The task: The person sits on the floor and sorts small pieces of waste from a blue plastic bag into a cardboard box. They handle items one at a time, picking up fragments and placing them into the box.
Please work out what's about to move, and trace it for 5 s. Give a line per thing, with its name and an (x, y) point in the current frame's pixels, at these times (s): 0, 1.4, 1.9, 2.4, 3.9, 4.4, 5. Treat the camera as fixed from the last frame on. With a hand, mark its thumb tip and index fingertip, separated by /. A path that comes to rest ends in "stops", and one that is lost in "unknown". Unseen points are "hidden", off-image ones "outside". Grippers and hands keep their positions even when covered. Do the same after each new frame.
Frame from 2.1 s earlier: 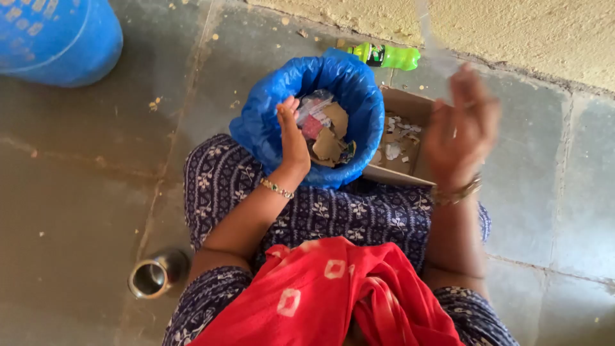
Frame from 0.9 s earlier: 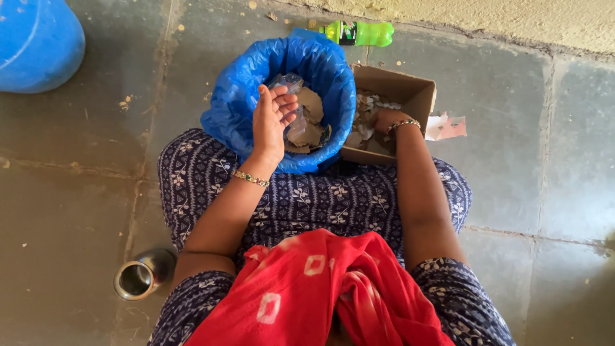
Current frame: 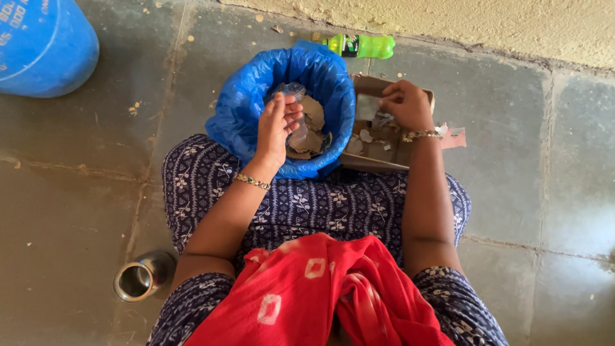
left hand: (279, 97)/(293, 101) (278, 97)/(301, 101) (278, 98)/(303, 105) (277, 96)/(302, 104) (298, 107)/(302, 101) (299, 106)/(306, 106) (297, 104)/(304, 105)
right hand: (383, 104)/(387, 95) (384, 114)/(383, 104) (379, 137)/(374, 130) (382, 115)/(377, 108) (362, 115)/(356, 106) (370, 129)/(350, 115) (373, 119)/(364, 110)

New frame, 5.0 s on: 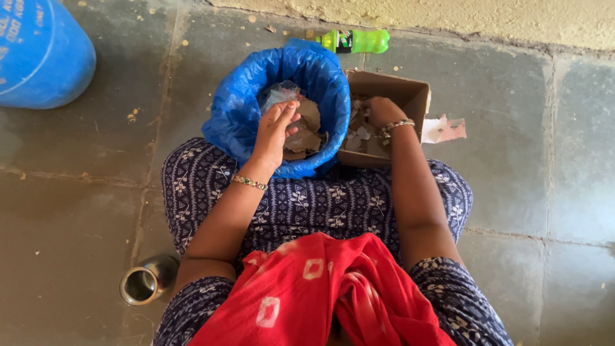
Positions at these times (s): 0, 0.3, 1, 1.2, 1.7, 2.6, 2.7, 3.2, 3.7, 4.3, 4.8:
small tan cardboard scrap: hidden (355, 89) (312, 108) (296, 102) hidden hidden hidden hidden hidden hidden hidden
white printed paper slip: hidden hidden hidden hidden (362, 113) (365, 99) (362, 89) (309, 91) (308, 100) (313, 112) (314, 101)
left hand: (291, 104)/(299, 105) (295, 106)/(299, 103) (305, 114)/(305, 110) (295, 108)/(292, 101) (288, 107)/(286, 100) (292, 106)/(298, 106) (296, 107)/(301, 108) (299, 106)/(307, 95) (302, 113)/(284, 89) (310, 122)/(299, 91) (308, 114)/(308, 104)
right hand: (370, 116)/(361, 107) (376, 103)/(362, 89) (362, 112)/(351, 103) (366, 109)/(356, 99) (374, 122)/(367, 117) (381, 104)/(372, 98) (382, 97)/(374, 90) (332, 121)/(319, 101) (324, 137)/(311, 118) (327, 116)/(322, 109) (326, 115)/(318, 96)

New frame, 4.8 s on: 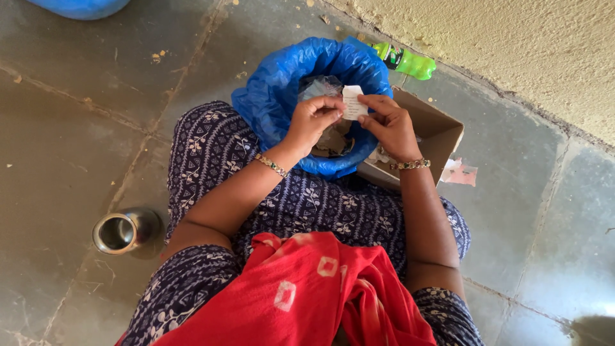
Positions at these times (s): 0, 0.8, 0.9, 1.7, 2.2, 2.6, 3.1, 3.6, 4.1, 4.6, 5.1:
white printed paper slip: (354, 103) (353, 105) (353, 105) (346, 104) (344, 115) (344, 115) (344, 115) hidden hidden hidden hidden
white paper scrap with blue writing: hidden hidden hidden hidden hidden (390, 124) (412, 112) (373, 94) (343, 102) (341, 106) (350, 127)
left hand: (342, 114)/(345, 104) (343, 119)/(348, 100) (343, 119)/(348, 99) (337, 120)/(339, 97) (335, 116)/(328, 93) (334, 115)/(331, 98) (335, 115)/(334, 104) (345, 123)/(349, 109) (339, 119)/(343, 94) (336, 122)/(341, 98) (332, 122)/(334, 102)
right hand: (361, 120)/(359, 99) (360, 121)/(359, 98) (360, 121)/(359, 98) (407, 132)/(401, 118) (386, 146)/(374, 131) (398, 135)/(389, 126) (431, 124)/(421, 113) (394, 125)/(388, 102) (366, 137)/(356, 118) (395, 127)/(389, 114) (403, 138)/(394, 131)

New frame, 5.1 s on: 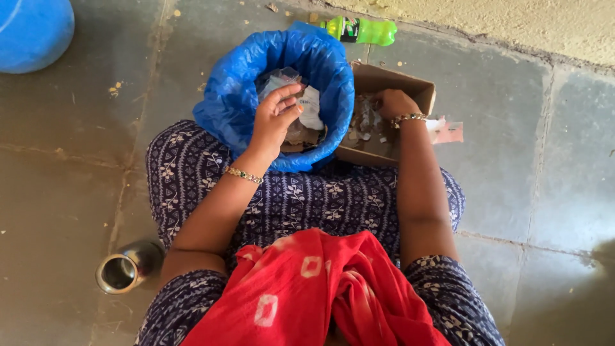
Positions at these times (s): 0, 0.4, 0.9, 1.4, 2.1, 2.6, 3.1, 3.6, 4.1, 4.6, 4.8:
small crumpled white paper scrap: hidden hidden (379, 96) (367, 95) (317, 99) (307, 102) stops
left hand: (301, 109)/(299, 88) (298, 104)/(296, 89) (300, 103)/(300, 95) (302, 100)/(303, 91) (313, 105)/(317, 99) (301, 94)/(288, 77) (296, 96)/(283, 80) (295, 96)/(286, 82) (296, 95)/(298, 89) (307, 108)/(311, 99) (307, 113)/(308, 105)
right hand: (383, 109)/(373, 102) (377, 119)/(365, 114) (385, 95)/(384, 87) (376, 97)/(374, 83) (334, 105)/(331, 90) (359, 91)/(358, 80) (392, 110)/(381, 101) (388, 116)/(377, 112) (377, 112)/(372, 109) (399, 130)/(395, 119) (408, 134)/(407, 128)

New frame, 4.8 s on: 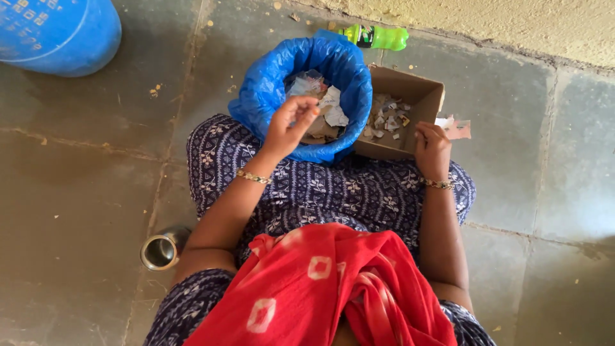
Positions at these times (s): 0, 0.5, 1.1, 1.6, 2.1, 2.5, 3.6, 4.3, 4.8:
red and yellow wrapper scrap: hidden hidden hidden (374, 91) (367, 80) (342, 103) (328, 107) (333, 122) (333, 122)
left hand: (317, 114)/(318, 105) (309, 118)/(303, 100) (311, 126)/(303, 111) (313, 126)/(303, 113) (312, 125)/(300, 96) (315, 127)/(302, 96) (322, 141)/(319, 119) (318, 134)/(309, 113) (319, 134)/(308, 114)
right hand: (419, 133)/(418, 126) (384, 116)/(376, 103) (361, 127)/(347, 114) (382, 98)/(387, 89) (378, 90)/(381, 81) (351, 112)/(344, 108) (352, 113)/(343, 106) (396, 110)/(389, 99) (379, 125)/(366, 119)

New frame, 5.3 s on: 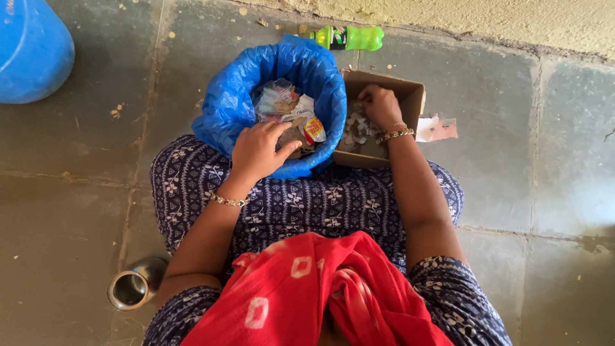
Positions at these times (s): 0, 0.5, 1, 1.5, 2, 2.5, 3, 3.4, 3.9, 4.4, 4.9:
rounded brown cardboard scrap: hidden (369, 96) (311, 97) (297, 114) (297, 114) (297, 114) (297, 114) (297, 114) hidden hidden hidden
white and brown card scrap: hidden hidden hidden hidden hidden (360, 96) (359, 81) (302, 111) stops
right hand: (364, 102)/(362, 97) (385, 96)/(374, 89) (345, 107)/(337, 86) (354, 122)/(345, 110) (346, 128)/(333, 118) (369, 98)/(370, 91) (376, 84)/(378, 77) (359, 91)/(356, 83) (374, 115)/(366, 107) (371, 136)/(362, 133) (378, 116)/(368, 110)

